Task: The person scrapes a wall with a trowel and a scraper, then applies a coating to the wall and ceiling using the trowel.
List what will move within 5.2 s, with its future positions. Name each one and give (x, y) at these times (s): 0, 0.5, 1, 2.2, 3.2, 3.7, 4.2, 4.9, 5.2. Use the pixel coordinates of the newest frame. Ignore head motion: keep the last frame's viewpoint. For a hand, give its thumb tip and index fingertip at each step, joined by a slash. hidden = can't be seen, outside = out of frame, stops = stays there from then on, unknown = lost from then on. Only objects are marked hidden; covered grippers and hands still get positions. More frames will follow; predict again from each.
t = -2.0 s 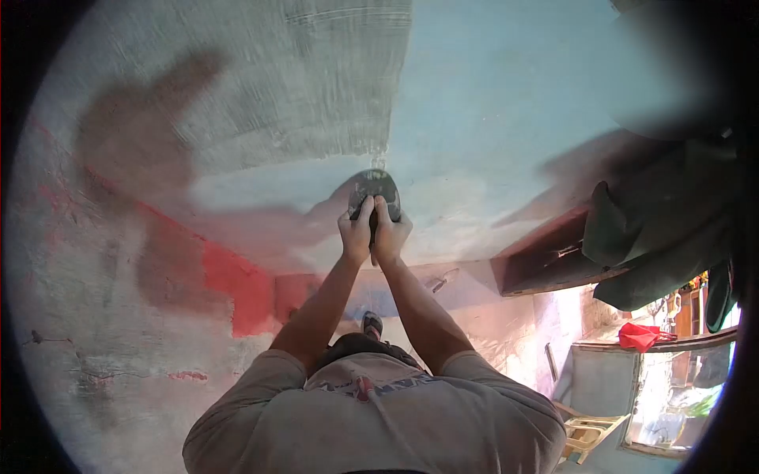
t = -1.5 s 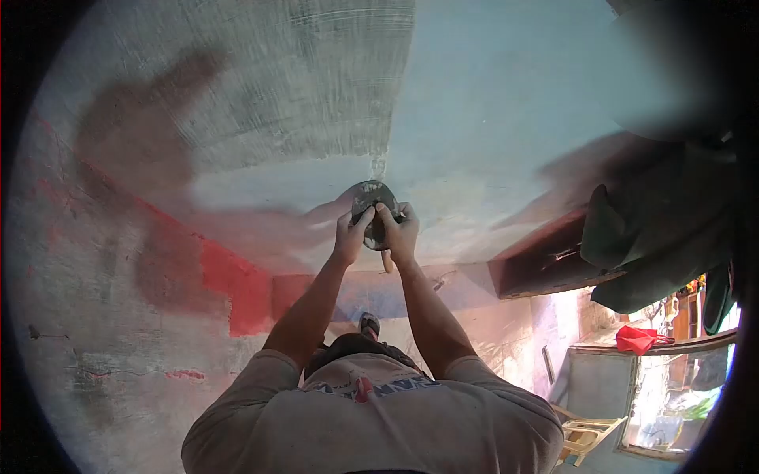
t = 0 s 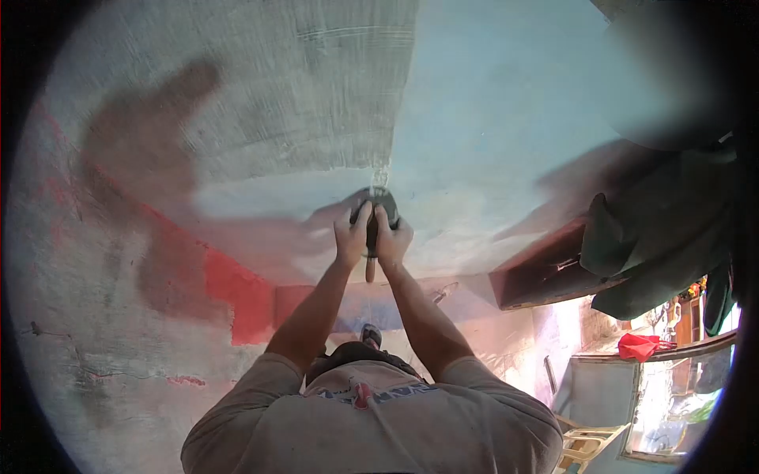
oval metal trowel with wooden handle: (372, 226) (373, 226) (371, 235) (371, 221) (374, 206) (373, 217) (371, 219) (374, 232) (376, 225)
left hand: (368, 206)/(372, 207) (368, 204)/(370, 209) (366, 215)/(370, 216) (365, 201)/(369, 205) (368, 182)/(372, 187) (366, 194)/(371, 195) (365, 194)/(369, 193) (368, 208)/(369, 209) (370, 205)/(372, 204)
right hand: (380, 208)/(380, 216) (381, 207)/(379, 213) (378, 216)/(378, 223) (379, 202)/(378, 212) (382, 185)/(381, 196) (381, 197)/(380, 208) (380, 195)/(377, 207) (382, 209)/(380, 214) (383, 203)/(383, 214)

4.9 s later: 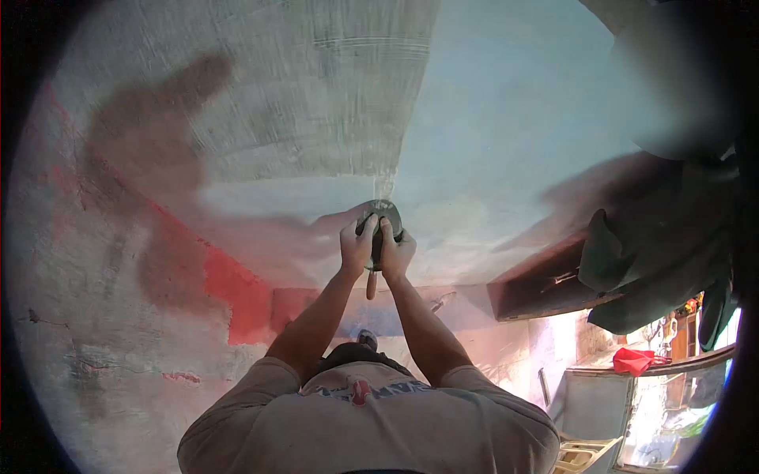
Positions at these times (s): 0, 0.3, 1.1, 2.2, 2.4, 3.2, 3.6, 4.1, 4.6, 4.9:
oval metal trowel with wooden handle: (377, 239) (380, 232) (385, 224) (377, 226) (374, 224) (372, 226) (373, 229) (373, 240) (372, 240) (370, 246)
left hand: (372, 215)/(374, 217) (375, 212)/(376, 212) (381, 202)/(383, 203) (371, 202)/(372, 204) (369, 203)/(371, 206) (368, 206)/(371, 209) (368, 207)/(371, 209) (368, 220)/(369, 224) stops
right hand: (387, 217)/(384, 222) (388, 211)/(387, 222) (395, 200)/(389, 211) (386, 202)/(384, 212) (382, 202)/(381, 213) (382, 209)/(378, 220) (382, 208)/(378, 218) (382, 218)/(379, 229) stops

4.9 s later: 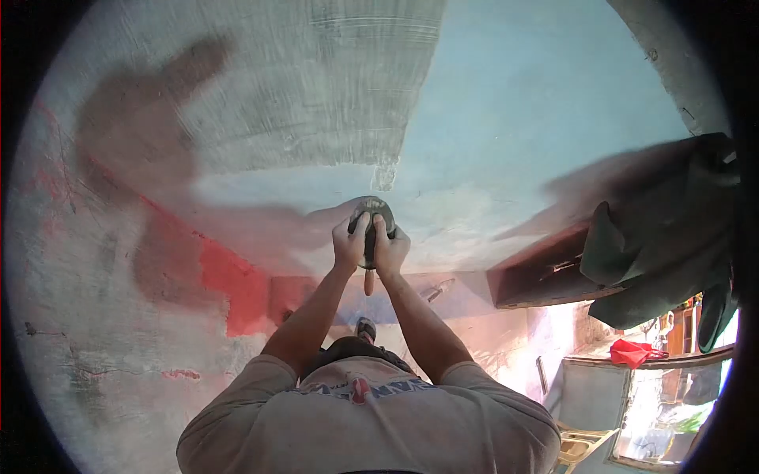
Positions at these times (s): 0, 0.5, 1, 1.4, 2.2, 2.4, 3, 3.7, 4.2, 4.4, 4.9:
oval metal trowel with wooden handle: (370, 237) (372, 215) (374, 217) (371, 226) (370, 227) (368, 234) (367, 238) (369, 225) (371, 225) (367, 229) (373, 235)
left hand: (365, 212)/(368, 214) (367, 192)/(368, 198) (369, 192)/(371, 198) (367, 196)/(369, 198) (362, 202)/(365, 203) (362, 209)/(366, 210) (361, 218)/(364, 222) (364, 202)/(365, 203) (354, 195)/(368, 189) (346, 200)/(362, 197) (365, 229)/(371, 228)
right hand: (380, 212)/(378, 221) (382, 191)/(378, 206) (383, 193)/(382, 208) (382, 200)/(380, 211) (379, 203)/(376, 216) (377, 210)/(373, 225) (374, 214)/(377, 232) (376, 199)/(378, 212) (385, 199)/(378, 201) (382, 227)/(374, 222) (380, 236)/(382, 233)

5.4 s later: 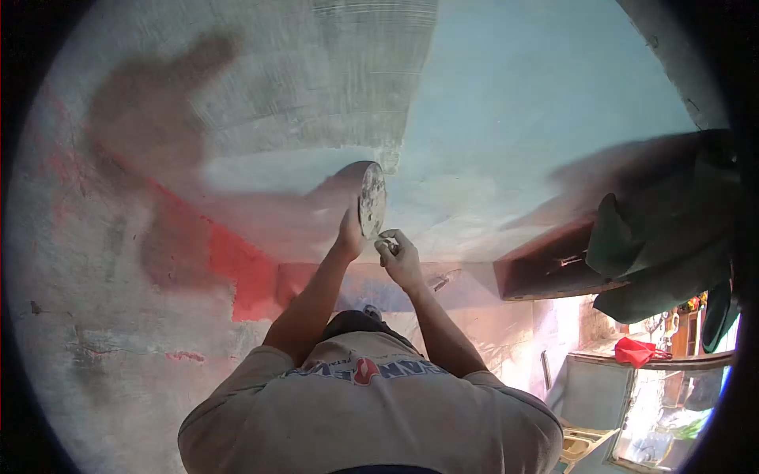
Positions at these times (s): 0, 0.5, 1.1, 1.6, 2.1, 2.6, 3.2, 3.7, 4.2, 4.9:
oval metal trowel with wooden handle: (372, 204) (378, 217) (371, 214) (370, 219) (370, 211) (372, 219) (371, 223) (371, 215) stops
left hand: (349, 194)/(375, 192) (369, 201)/(375, 202) (366, 193)/(367, 189) (365, 196)/(365, 191) (365, 190)/(368, 190) (367, 193)/(368, 194) (364, 196)/(366, 194) (366, 189)/(369, 188) stops
right hand: (376, 244)/(379, 236) (389, 197)/(388, 205) (380, 184)/(382, 201) (379, 188)/(380, 206) (380, 181)/(380, 200) (382, 188)/(383, 207) (379, 193)/(382, 212) (380, 184)/(382, 203) stops

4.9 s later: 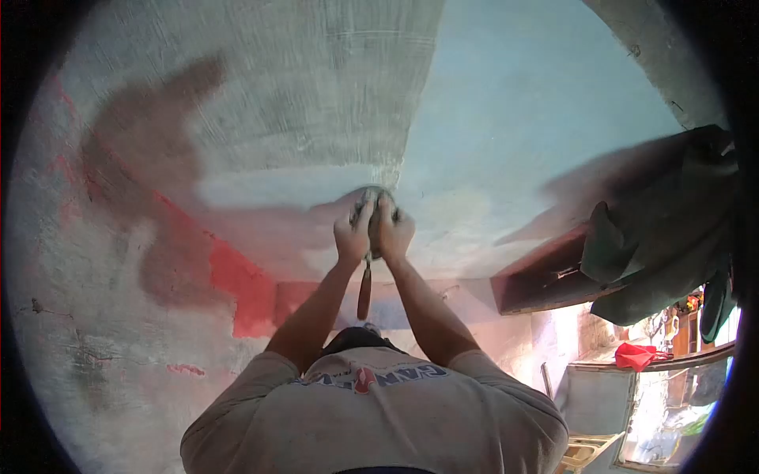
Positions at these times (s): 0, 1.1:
oval metal trowel with wooden handle: (374, 229) (377, 208)
left hand: (367, 204)/(367, 206) (372, 184)/(373, 188)
right hand: (383, 198)/(383, 215) (387, 176)/(384, 196)

